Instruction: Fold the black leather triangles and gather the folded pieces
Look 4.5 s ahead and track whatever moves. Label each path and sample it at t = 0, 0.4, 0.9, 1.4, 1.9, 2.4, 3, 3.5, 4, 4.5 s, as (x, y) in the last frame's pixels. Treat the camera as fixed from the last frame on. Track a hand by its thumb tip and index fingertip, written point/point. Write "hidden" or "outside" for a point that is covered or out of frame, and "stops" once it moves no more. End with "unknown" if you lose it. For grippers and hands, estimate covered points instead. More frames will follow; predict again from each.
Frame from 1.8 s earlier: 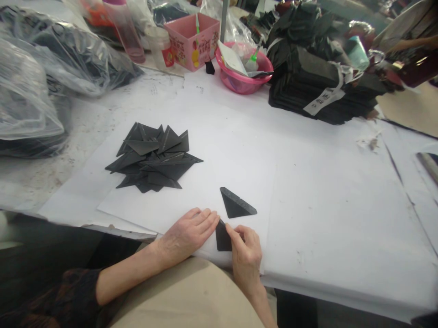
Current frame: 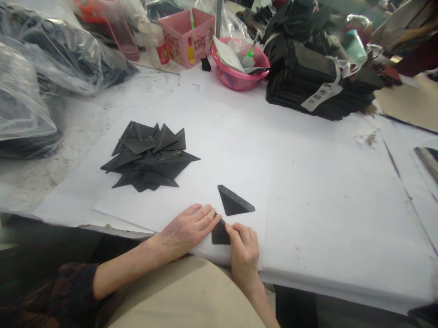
left hand: (210, 227)/(221, 217) (213, 229)/(224, 221) (213, 230)/(224, 222) (217, 232)/(228, 225) (221, 234)/(230, 227) (224, 236)/(232, 229) (228, 241)/(237, 234) (230, 245)/(239, 237) (231, 247)/(241, 241) (229, 248)/(241, 241)
right hand: (231, 233)/(226, 225) (232, 233)/(226, 226) (237, 238)/(230, 231) (238, 240)/(232, 234) (240, 243)/(234, 235) (246, 248)/(240, 243) (246, 249)/(241, 242) (248, 251)/(241, 246) (249, 252)/(245, 245) (251, 255)/(244, 248)

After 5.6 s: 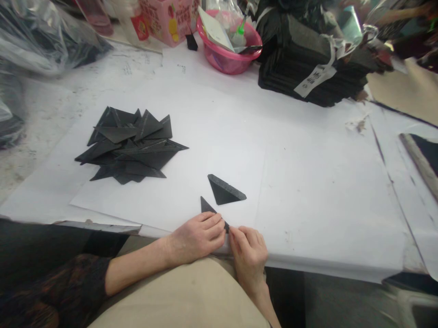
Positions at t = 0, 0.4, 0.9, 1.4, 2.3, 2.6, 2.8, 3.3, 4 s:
black leather triangle: (211, 215) (211, 216) (211, 216) (210, 216) (211, 218) (211, 217) (210, 219) (221, 239) (220, 244)
left hand: (221, 236)/(224, 233) (220, 236)/(224, 233) (220, 236)/(230, 230) (221, 236)/(230, 231) (222, 237)/(233, 232) (227, 233)/(233, 229) (234, 231)/(234, 228) (231, 241)/(231, 244) (236, 245)/(230, 249)
right hand: (234, 234)/(231, 229) (235, 232)/(232, 230) (239, 240)/(232, 233) (240, 239)/(233, 231) (237, 235)/(236, 234) (237, 235)/(236, 235) (238, 236)/(236, 236) (240, 246)/(238, 241) (241, 246)/(237, 244)

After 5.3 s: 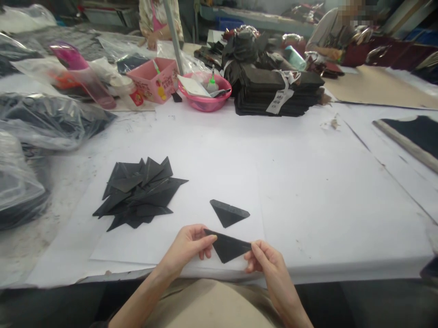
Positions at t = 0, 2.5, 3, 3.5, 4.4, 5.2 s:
black leather triangle: (227, 246) hidden hidden (164, 202) stops
black leather triangle: (228, 213) hidden hidden (233, 228) (232, 234) (229, 235)

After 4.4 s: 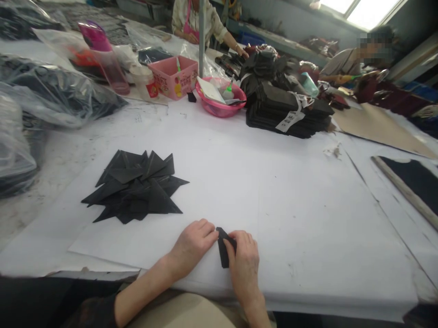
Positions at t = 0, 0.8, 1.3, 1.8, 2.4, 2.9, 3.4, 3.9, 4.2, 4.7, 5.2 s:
black leather triangle: (226, 247) (223, 248) (223, 248) (223, 249) (217, 242) (219, 244) (219, 245) (221, 247) (221, 248) (223, 249) (225, 250)
left hand: (216, 237)/(217, 237) (214, 237)/(219, 231) (214, 236)/(218, 232) (214, 237)/(218, 232) (209, 231)/(214, 226) (209, 233)/(216, 227) (210, 234)/(218, 229) (210, 238)/(221, 231) (214, 240)/(223, 234) (218, 246)/(226, 239) (222, 248)/(229, 242)
right hand: (228, 238)/(229, 239) (227, 240)/(221, 235) (228, 241)/(220, 235) (229, 241)/(220, 235) (222, 232)/(216, 227) (225, 240)/(221, 235) (225, 242)/(221, 233) (231, 247)/(226, 245) (232, 248)/(226, 244) (236, 254)/(231, 250) (240, 258)/(236, 257)

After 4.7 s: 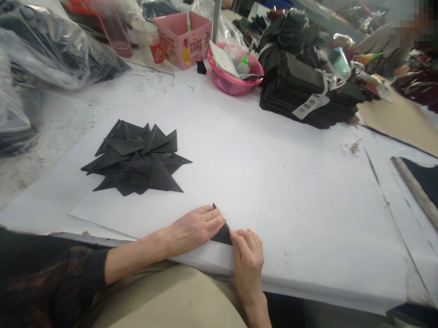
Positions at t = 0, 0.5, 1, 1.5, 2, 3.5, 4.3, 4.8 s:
left hand: (217, 228)/(226, 222) (221, 230)/(229, 226) (225, 236)/(233, 231) (228, 239)/(235, 233) (230, 240)/(236, 236) (232, 246)/(237, 243) (232, 248)/(239, 244) (232, 249)/(240, 245)
right hand: (235, 237)/(230, 233) (238, 242)/(235, 240) (240, 246)/(234, 238) (242, 248)/(238, 245) (243, 249)/(239, 246) (245, 254)/(240, 249) stops

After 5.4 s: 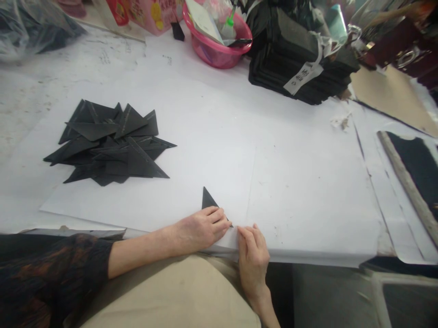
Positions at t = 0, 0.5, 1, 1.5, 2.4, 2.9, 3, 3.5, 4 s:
black leather triangle: (212, 209) (212, 209) (213, 209) (213, 209) hidden hidden hidden (146, 148) hidden
pile of folded black leather triangles: (108, 142) (108, 142) (108, 142) (108, 142) (108, 142) (108, 142) (108, 142) (103, 141) (129, 145)
left hand: (222, 230)/(230, 225) (222, 228)/(228, 223) (221, 227)/(228, 223) (220, 228)/(227, 223) (222, 224)/(218, 217) (163, 218)/(162, 219) (162, 214)/(162, 214) (75, 161)/(23, 134) (127, 165)/(79, 130)
right hand: (239, 235)/(237, 229) (237, 237)/(231, 227) (241, 238)/(236, 230) (228, 227)/(232, 227) unknown

